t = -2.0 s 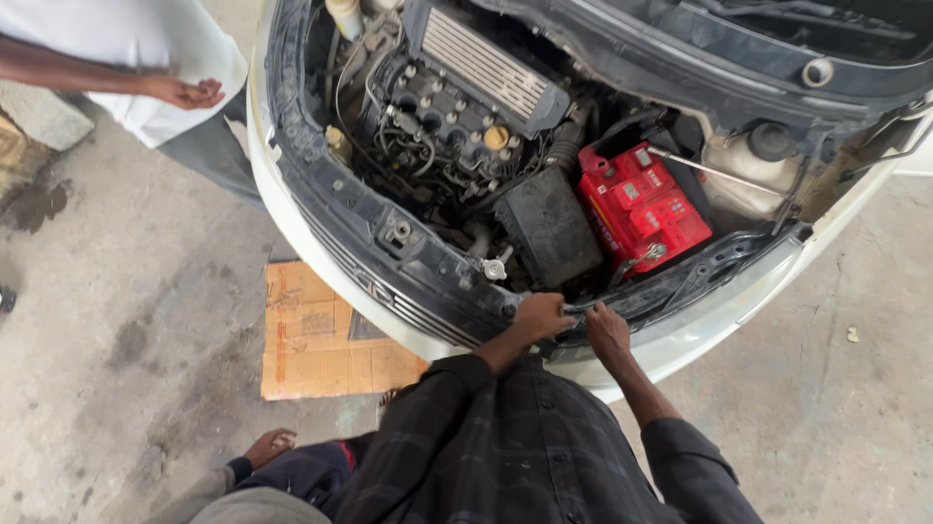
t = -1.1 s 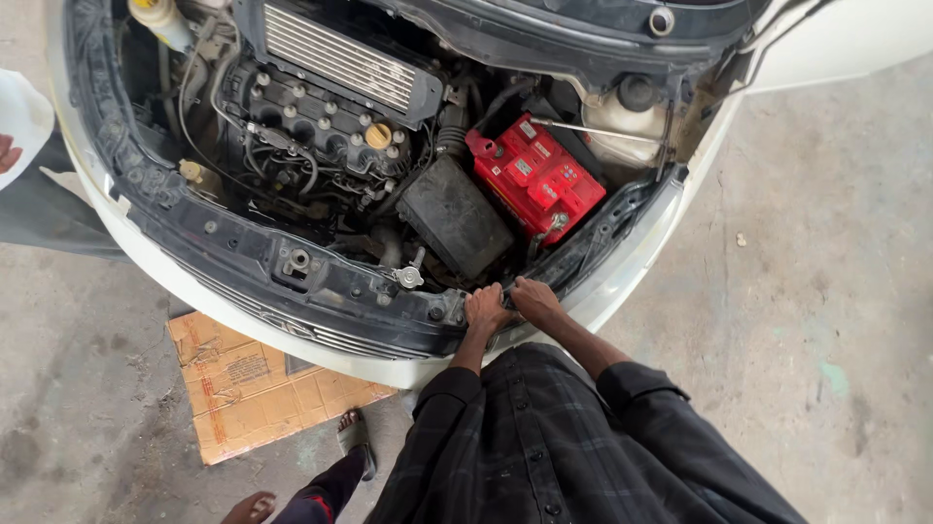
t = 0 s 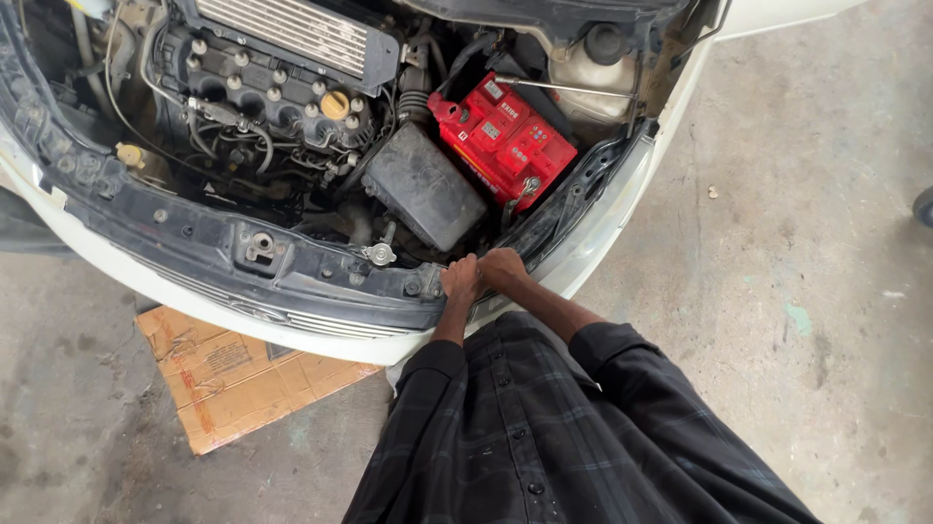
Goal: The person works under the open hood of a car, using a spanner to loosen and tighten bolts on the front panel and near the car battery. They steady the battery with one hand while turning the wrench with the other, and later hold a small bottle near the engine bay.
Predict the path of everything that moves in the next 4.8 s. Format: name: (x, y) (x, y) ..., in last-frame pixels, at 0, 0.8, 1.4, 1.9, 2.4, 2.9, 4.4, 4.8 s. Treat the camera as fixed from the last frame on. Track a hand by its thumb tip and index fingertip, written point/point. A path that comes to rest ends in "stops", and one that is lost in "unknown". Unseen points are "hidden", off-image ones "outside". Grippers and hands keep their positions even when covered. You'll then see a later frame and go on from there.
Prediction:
left hand: (490, 270)/(477, 260) (509, 289)/(479, 260) (510, 286)/(481, 266) (515, 286)/(482, 265) (511, 271)/(489, 256) (509, 272)/(491, 260) (494, 271)/(486, 260) (488, 269)/(485, 261)
right hand: (481, 274)/(482, 270) (484, 274)/(471, 247) (480, 265)/(484, 259) (489, 263)/(491, 259) (495, 266)/(493, 258) (501, 267)/(504, 267) (484, 261)/(488, 258) (482, 255)/(486, 254)

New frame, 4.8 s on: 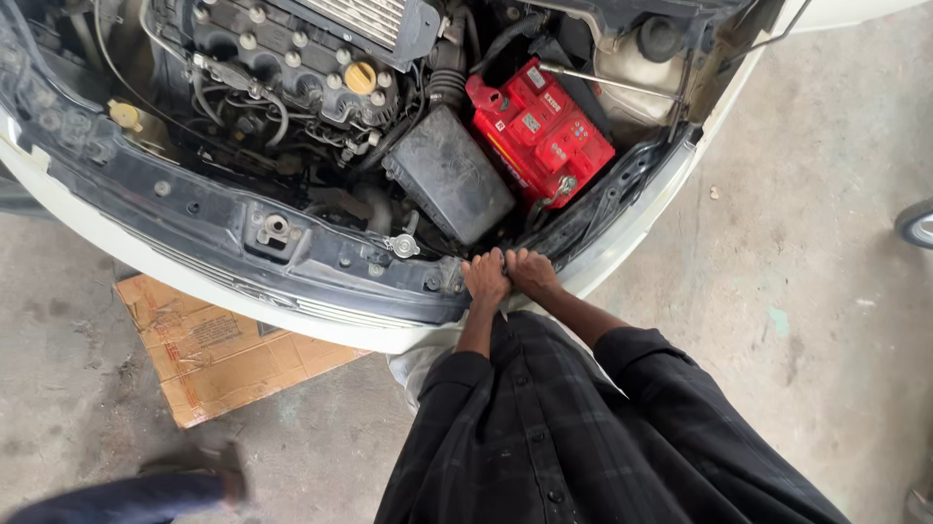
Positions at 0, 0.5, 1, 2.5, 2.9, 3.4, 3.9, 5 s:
left hand: (507, 264)/(504, 256) (536, 281)/(505, 261) (523, 265)/(504, 266) (505, 251)/(527, 269) stops
right hand: (504, 251)/(508, 250) (505, 261)/(510, 255) (513, 267)/(504, 255) (501, 262)/(502, 256) (510, 265)/(504, 257) (499, 258)/(505, 245) (493, 258)/(516, 249) (496, 270)/(508, 252)

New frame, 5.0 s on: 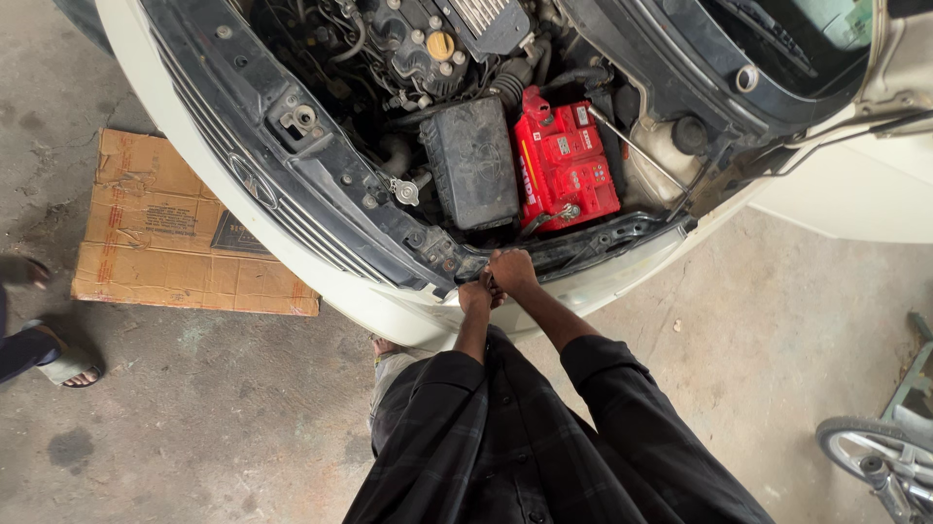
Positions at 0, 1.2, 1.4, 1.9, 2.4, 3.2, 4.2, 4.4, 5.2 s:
small metal spanner: (488, 277) (484, 280) (482, 282) (477, 288) (472, 294) (591, 245) hidden hidden hidden
left hand: (491, 249)/(501, 277) (488, 252)/(499, 277) (481, 252)/(492, 273) (429, 252)/(432, 274) (488, 262)/(490, 291) (543, 274)/(520, 235) (578, 264)/(510, 213) stops
right hand: (474, 262)/(493, 251) (480, 262)/(490, 263) (482, 264)/(489, 267) (479, 257)/(485, 257) (468, 303)/(465, 288) (584, 241)/(584, 234) (575, 240)/(591, 243) (579, 247)/(588, 253) (581, 238)/(581, 245)

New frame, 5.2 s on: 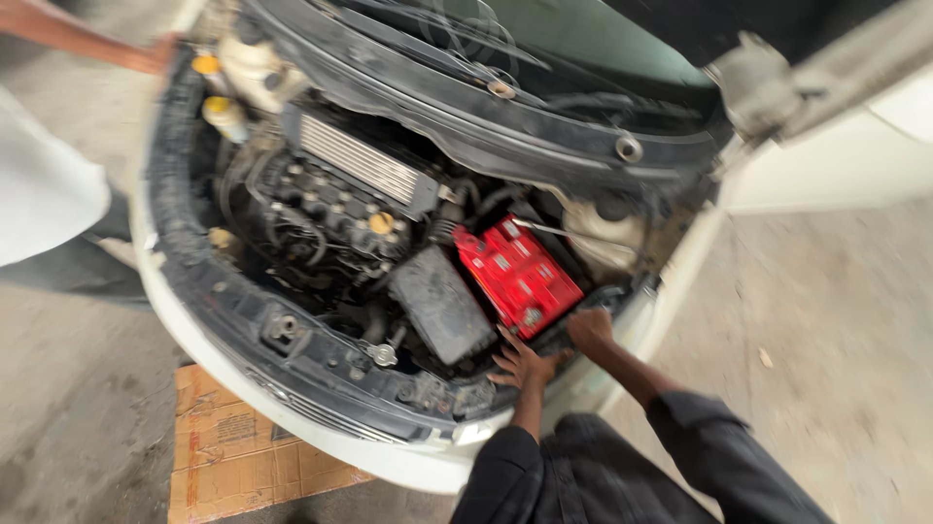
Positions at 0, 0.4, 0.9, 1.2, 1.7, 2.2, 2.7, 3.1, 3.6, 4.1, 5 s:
left hand: (578, 351)/(495, 325) (580, 343)/(500, 321) (581, 344)/(500, 321) (581, 343)/(499, 320) (579, 343)/(495, 321) (580, 345)/(497, 319) (581, 343)/(497, 318) (581, 344)/(498, 318) (581, 344)/(497, 318) (580, 341)/(495, 316) outside
right hand: (572, 326)/(575, 332) (567, 325)/(581, 327) (577, 320)/(581, 321) (573, 321)/(580, 322) (572, 324)/(578, 323) (574, 321)/(582, 323) (578, 322)/(581, 321) (575, 324)/(583, 324) (575, 323)/(582, 324) (573, 318)/(579, 320) (561, 306)/(581, 304)

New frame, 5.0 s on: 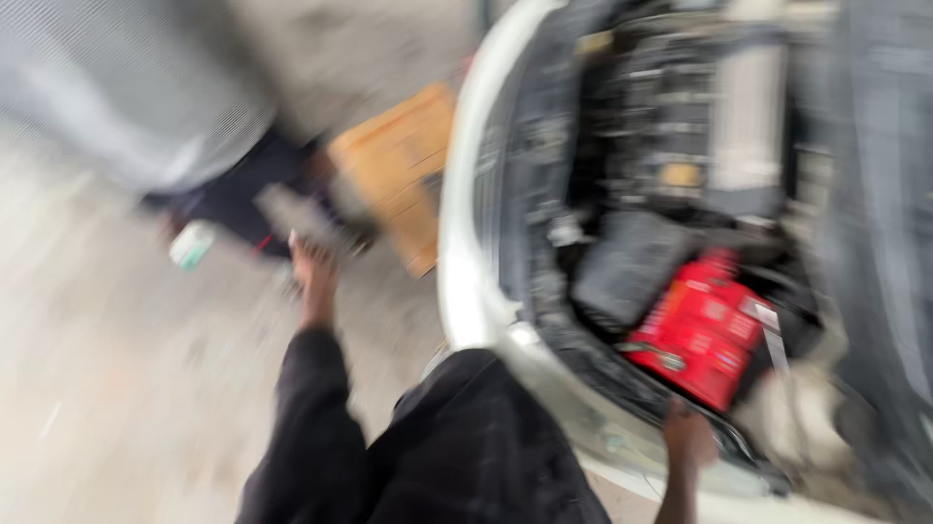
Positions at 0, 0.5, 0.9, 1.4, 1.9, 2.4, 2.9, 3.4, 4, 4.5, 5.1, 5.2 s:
clear plastic bottle with green label: (192, 243) (192, 243) (192, 243) (192, 243) (221, 200) (246, 161) (396, 277) (599, 397) (611, 408) (629, 405) (636, 417) (637, 418)
green bottle cap: (188, 258) (188, 258) (188, 258) (188, 258) (285, 259) (356, 260) (411, 260) (778, 406) (690, 331) (456, 299) (425, 331) (437, 324)
left hand: (287, 225)/(306, 215) (185, 260)/(246, 239) (358, 224)/(368, 237) (420, 188)/(422, 188) (287, 172)/(255, 162) (294, 178)/(273, 162) (407, 258)/(408, 245) (653, 379)/(663, 386) (645, 332)/(617, 318) (457, 297)/(433, 296) (431, 330)/(408, 328) (439, 326)/(418, 322)
right hand: (672, 390)/(681, 412) (679, 391)/(694, 410) (678, 397)/(679, 413) (634, 403)/(630, 420) (623, 409)/(616, 427) (612, 409)/(612, 427) (551, 390)/(569, 378) (565, 402)/(577, 382) (595, 402)/(596, 415) (614, 401)/(608, 418) (621, 413)/(617, 430) (620, 414)/(617, 432)

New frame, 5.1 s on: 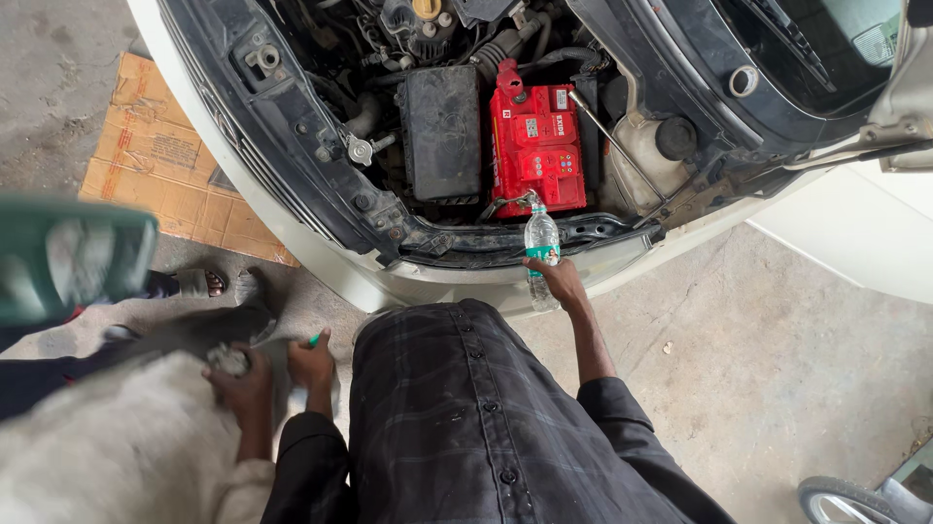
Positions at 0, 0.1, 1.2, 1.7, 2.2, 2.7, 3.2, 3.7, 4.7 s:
clear plastic bottle with green label: (541, 252) (542, 252) (529, 280) (522, 253) (534, 243) (497, 269) (475, 250) (324, 236) outside
green bottle cap: (313, 341) (317, 328) (536, 262) (424, 247) (426, 244) (498, 248) (453, 223) (261, 239) outside
left hand: (330, 320)/(310, 335) (334, 312)/(313, 324) (539, 269)/(537, 246) (434, 251)/(426, 238) (436, 247)/(430, 234) (507, 254)/(499, 230) (465, 219)/(460, 211) (272, 245)/(267, 225) outside
right hand: (526, 262)/(533, 273) (526, 263)/(535, 275) (505, 287)/(528, 273) (504, 259)/(518, 264) (513, 252)/(533, 251) (473, 284)/(503, 255) (459, 275)/(489, 241) (451, 249)/(453, 245) (460, 298)/(483, 265)

